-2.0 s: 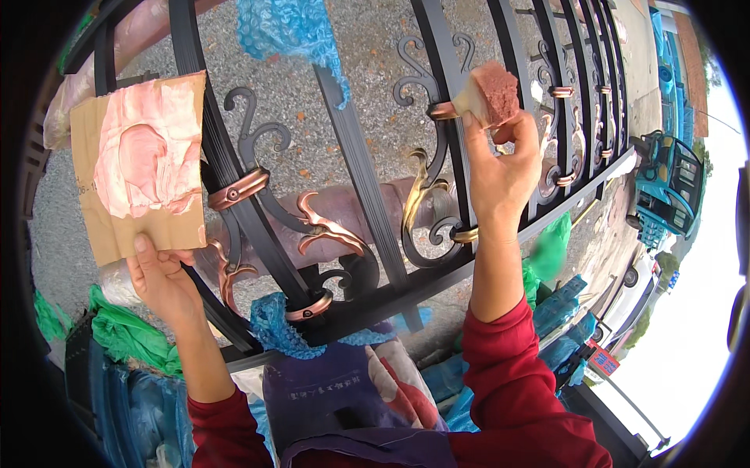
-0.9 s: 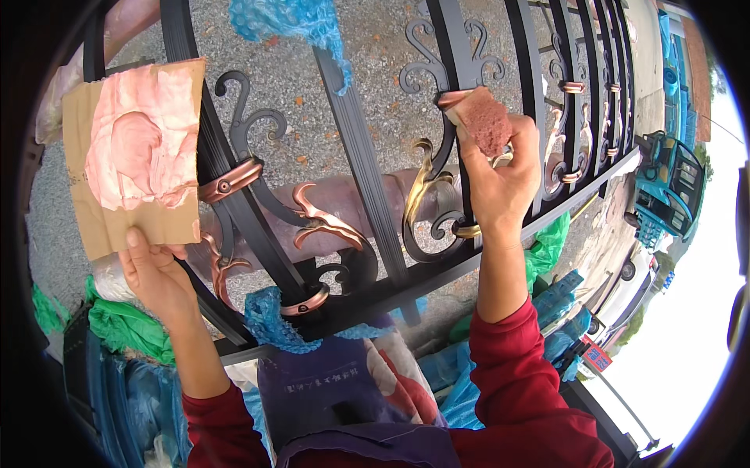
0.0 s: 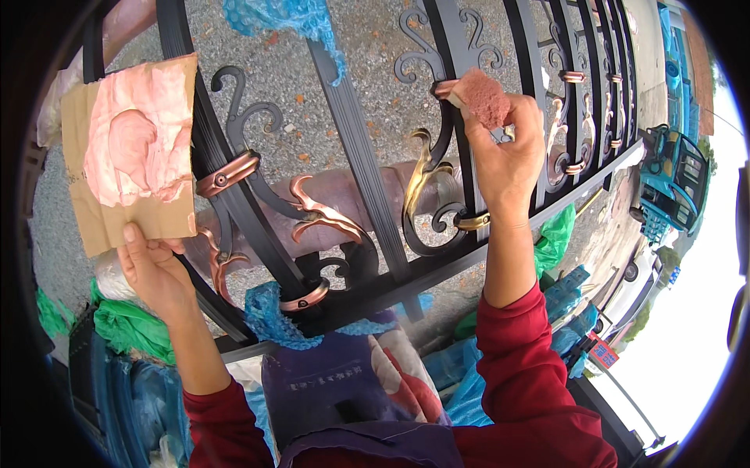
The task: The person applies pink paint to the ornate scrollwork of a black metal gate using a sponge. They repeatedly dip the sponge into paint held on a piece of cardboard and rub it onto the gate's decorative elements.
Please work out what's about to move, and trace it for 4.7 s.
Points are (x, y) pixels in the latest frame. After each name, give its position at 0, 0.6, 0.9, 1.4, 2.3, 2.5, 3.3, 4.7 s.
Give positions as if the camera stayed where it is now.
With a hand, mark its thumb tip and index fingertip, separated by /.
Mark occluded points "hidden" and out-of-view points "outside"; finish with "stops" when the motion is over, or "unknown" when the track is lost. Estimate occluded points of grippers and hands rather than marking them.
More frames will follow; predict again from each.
cardboard palette with pink paint: (130, 152) (180, 149) (232, 147) (269, 147) (281, 143) (282, 143) (274, 151) (258, 170)
paint-stained sponge: (480, 99) (527, 77) (490, 67) (526, 70) (525, 66) (509, 66) (513, 76) (507, 82)
left hand: (125, 230)/(139, 224) (163, 244)/(176, 222) (205, 235)/(206, 203) (241, 234)/(245, 205) (252, 229)/(254, 199) (252, 229)/(254, 199) (248, 241)/(252, 212) (235, 258)/(236, 224)
right hand: (474, 119)/(492, 108) (507, 104)/(528, 104) (486, 98)/(504, 94) (508, 93)/(521, 94) (505, 93)/(519, 93) (500, 92)/(514, 92) (497, 100)/(511, 103) (490, 109)/(511, 104)

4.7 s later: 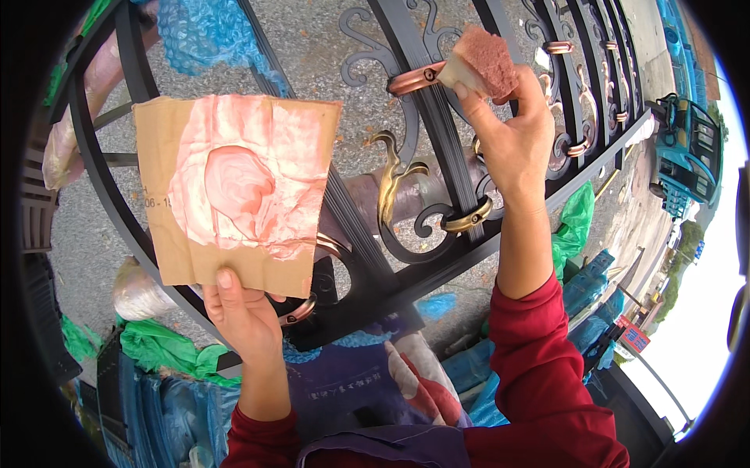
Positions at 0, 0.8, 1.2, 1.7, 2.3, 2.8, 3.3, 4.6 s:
cardboard palette with pink paint: (236, 193) (237, 194) (234, 198) (235, 197) (234, 195) (239, 187) (247, 186) (353, 164)
paint-stained sponge: (477, 64) (443, 48) (432, 48) (486, 38) (478, 65) (507, 57) (511, 72) (453, 219)
left hand: (220, 277)/(223, 245) (219, 276)/(221, 245) (217, 279)/(220, 250) (216, 278)/(219, 248) (218, 277)/(219, 244) (223, 270)/(226, 240) (229, 267)/(235, 240) (334, 245)/(338, 230)
right hand: (463, 97)/(485, 88) (440, 85)/(465, 75) (444, 84)/(467, 76) (469, 70)/(490, 74) (461, 90)/(485, 80) (483, 78)/(500, 75) (479, 89)/(496, 79) (428, 231)/(445, 187)

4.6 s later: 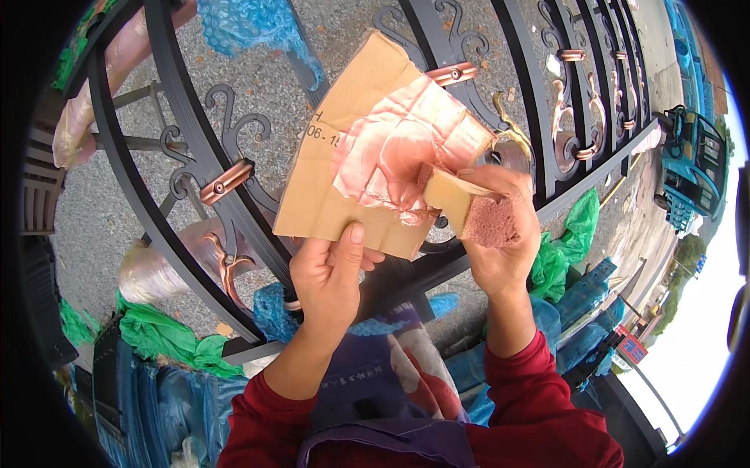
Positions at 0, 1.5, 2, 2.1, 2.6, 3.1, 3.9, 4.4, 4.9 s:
cardboard palette with pink paint: (377, 152) (334, 161) (336, 164) (336, 163) (340, 161) (343, 162) (337, 163) (337, 162) (373, 153)
paint-stained sponge: (471, 208) (506, 167) (521, 166) (526, 167) (528, 155) (539, 147) (558, 171) (567, 182) (570, 181)
left hand: (356, 229)/(359, 216) (311, 231)/(321, 218) (316, 233)/(322, 217) (314, 233)/(320, 218) (314, 230)/(320, 215) (317, 231)/(324, 216) (310, 236)/(316, 219) (309, 237)/(314, 218) (348, 222)/(357, 214)
right hand: (446, 220)/(466, 177) (504, 176)/(512, 149) (516, 175)/(527, 153) (518, 176)/(530, 155) (516, 167)/(532, 150) (523, 161)/(540, 147) (540, 178)/(555, 172) (551, 185)/(563, 173) (555, 189)/(563, 171)

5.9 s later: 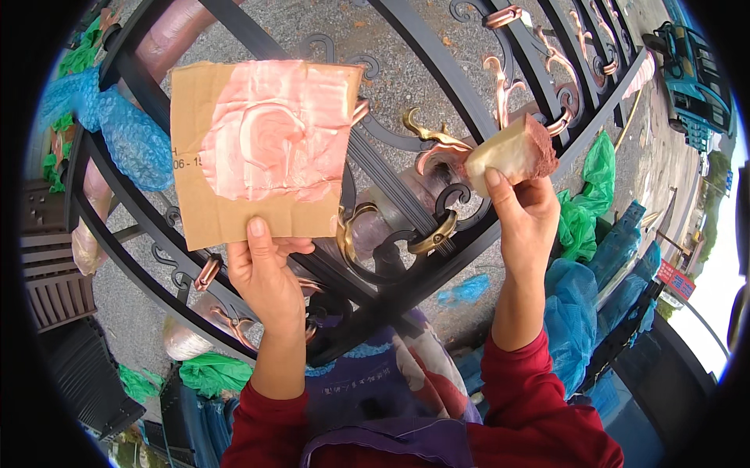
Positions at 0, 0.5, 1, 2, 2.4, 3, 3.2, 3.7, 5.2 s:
cardboard palette with pink paint: (262, 150) (247, 133) (244, 132) (244, 134) (246, 133) (244, 131) (244, 134) (243, 135) (347, 154)
paint-stained sponge: (510, 156) (438, 111) (460, 89) (465, 123) (460, 123) (469, 107) (491, 122) (512, 124) (462, 216)
left hand: (252, 222)/(264, 209) (234, 203)/(244, 187) (233, 206)/(242, 188) (232, 206)/(241, 189) (231, 206)/(237, 186) (231, 203)/(235, 184) (230, 206)/(233, 186) (229, 207)/(234, 190) (330, 227)/(337, 217)
right hand: (489, 173)/(504, 143) (442, 140)/(448, 115) (452, 129)/(463, 111) (468, 147)/(472, 130) (462, 149)/(467, 129) (467, 135)/(479, 123) (478, 148)/(488, 136) (495, 140)/(506, 144) (426, 223)/(448, 186)

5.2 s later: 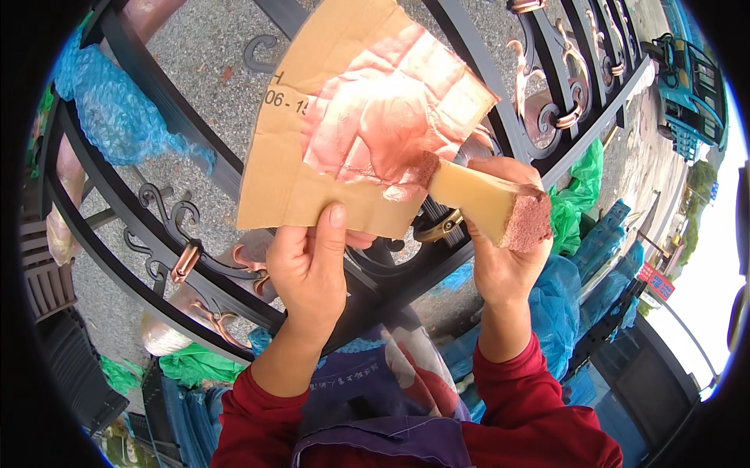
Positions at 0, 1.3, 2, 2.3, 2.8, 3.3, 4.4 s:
cardboard palette with pink paint: (357, 126) (264, 117) (264, 116) (264, 119) (267, 126) (266, 130) (262, 135)
paint-stained sponge: (490, 204) (510, 111) (513, 113) (487, 148) (467, 165) (478, 155) (470, 130)
left hand: (335, 210)/(341, 198) (244, 200)/(252, 178) (245, 198)/(253, 176) (246, 199)/(254, 177) (247, 197)/(256, 176) (246, 198)/(257, 179) (243, 202)/(252, 181)
right hand: (450, 209)/(475, 170) (499, 134)/(513, 134) (500, 141)/(511, 138) (470, 171)/(485, 145) (472, 164)/(456, 139) (489, 159)/(474, 138) (474, 116)/(447, 93)

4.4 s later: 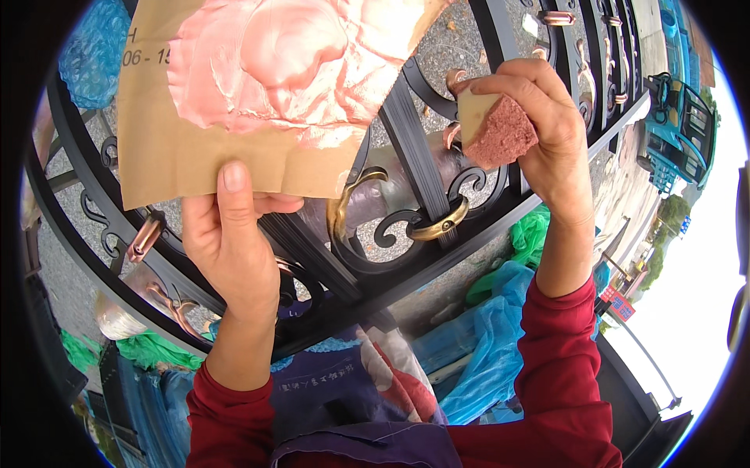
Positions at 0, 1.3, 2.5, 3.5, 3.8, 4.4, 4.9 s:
cardboard palette with pink paint: (264, 89) (252, 69) (244, 68) (243, 68) (238, 69) stops
paint-stained sponge: (495, 128) (497, 55) (537, 75) (520, 125) (478, 151) (556, 177) (519, 164)
left hand: (226, 167)/(240, 145) (212, 170)/(224, 143) (206, 171)/(216, 142) (204, 169)/(208, 137) (205, 169)/(210, 136) (200, 167)/(202, 138) (195, 166)/(200, 137)
right hand: (498, 114)/(480, 85) (493, 82)/(502, 71) (514, 97)/(524, 80) (498, 145)/(511, 129) (463, 169)/(480, 147) (530, 182)/(546, 161) (501, 174)/(517, 160)

